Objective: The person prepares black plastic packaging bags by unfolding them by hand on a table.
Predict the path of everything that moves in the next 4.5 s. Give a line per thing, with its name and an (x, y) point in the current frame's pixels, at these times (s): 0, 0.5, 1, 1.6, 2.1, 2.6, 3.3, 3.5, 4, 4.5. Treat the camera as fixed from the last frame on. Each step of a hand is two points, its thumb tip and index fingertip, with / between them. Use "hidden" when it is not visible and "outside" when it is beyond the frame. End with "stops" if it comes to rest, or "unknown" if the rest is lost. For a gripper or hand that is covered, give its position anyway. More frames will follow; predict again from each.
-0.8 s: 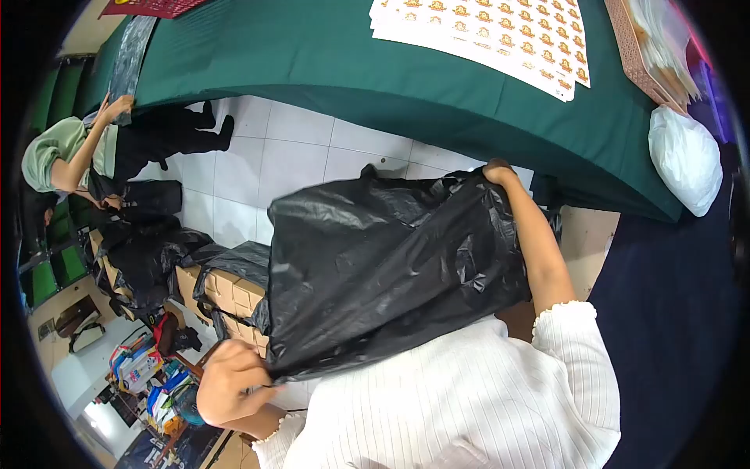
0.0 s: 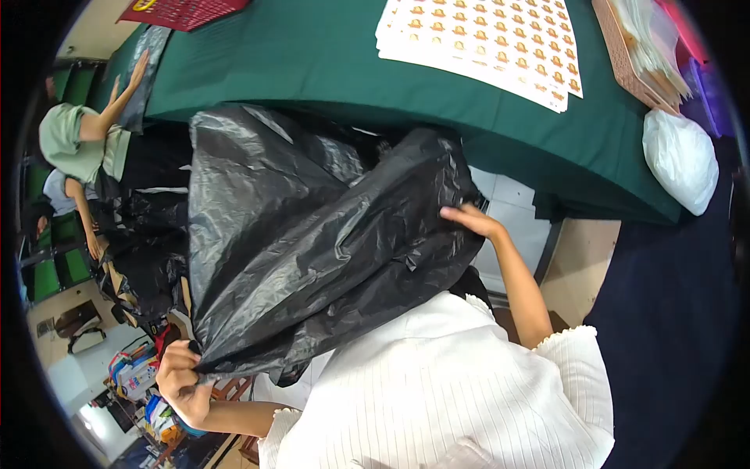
large black plastic bag: (322, 240) (351, 224) (384, 214) outside (682, 198) hidden hidden hidden (428, 10) (447, 27)
left hand: (211, 381)/(192, 379) (161, 313)/(139, 307) (89, 243)/(76, 240) unknown
right hand: (444, 215)/(454, 217) (623, 129)/(610, 113) (683, 83)/(696, 87) unknown

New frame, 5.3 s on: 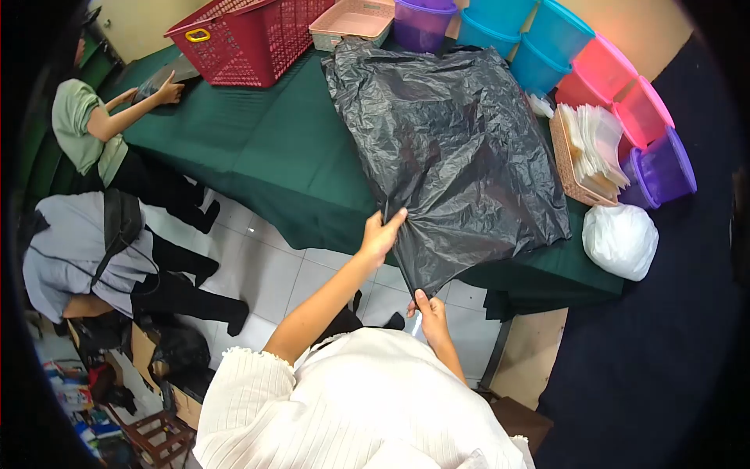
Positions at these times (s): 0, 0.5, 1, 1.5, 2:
large black plastic bag: (451, 158) (448, 156) (437, 126) (404, 115) (411, 120)
left hand: (403, 208)/(403, 212) (344, 106)/(345, 109) (346, 61)/(345, 63) (329, 53)/(308, 46) (373, 230)/(388, 229)
right hand: (420, 290)/(409, 308) (442, 305)/(434, 327) (418, 283)/(409, 306) (319, 242)/(327, 256) (525, 223)/(532, 226)

